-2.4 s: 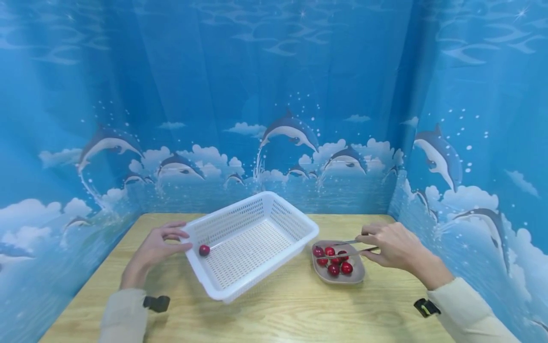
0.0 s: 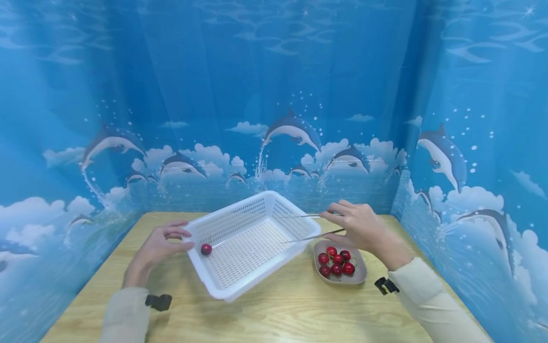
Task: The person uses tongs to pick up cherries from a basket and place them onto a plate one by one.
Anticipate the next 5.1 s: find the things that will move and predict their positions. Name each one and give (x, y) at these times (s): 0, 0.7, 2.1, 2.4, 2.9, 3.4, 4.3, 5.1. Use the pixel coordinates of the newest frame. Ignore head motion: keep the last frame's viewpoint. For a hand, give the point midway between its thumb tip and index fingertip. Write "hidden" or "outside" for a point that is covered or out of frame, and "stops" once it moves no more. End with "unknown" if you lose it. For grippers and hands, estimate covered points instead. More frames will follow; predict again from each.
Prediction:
metal tongs: (316, 226) (297, 225) (247, 234) (241, 235) (232, 236) (227, 236) (225, 238) (234, 235)
right hand: (321, 229) (296, 227) (255, 232) (245, 235) (235, 237) (229, 236) (228, 237) (235, 233)

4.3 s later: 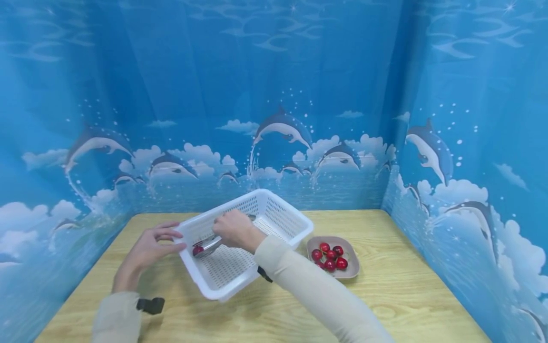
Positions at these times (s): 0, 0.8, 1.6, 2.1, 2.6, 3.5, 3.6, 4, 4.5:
metal tongs: (218, 238) (226, 234) (252, 227) (276, 224) (303, 221) (347, 235) (352, 238) (358, 247) (358, 251)
dark red cherry: (198, 251) (203, 245) (221, 234) (241, 227) (266, 222) (309, 233) (313, 237) (323, 247) (324, 249)
right hand: (220, 237) (227, 232) (255, 229) (278, 224) (306, 224) (351, 238) (355, 240) (361, 251) (361, 254)

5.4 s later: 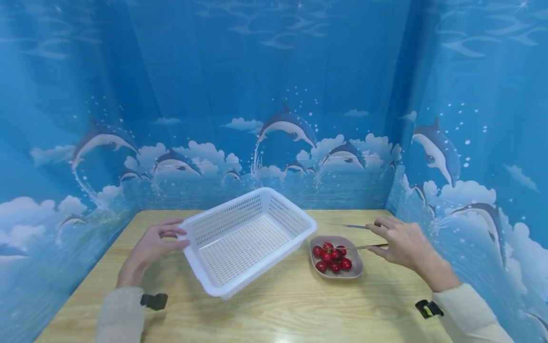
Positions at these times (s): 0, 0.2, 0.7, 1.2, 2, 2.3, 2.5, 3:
right hand: (363, 238) (368, 235) (377, 231) (380, 236) (377, 242) (380, 249) stops

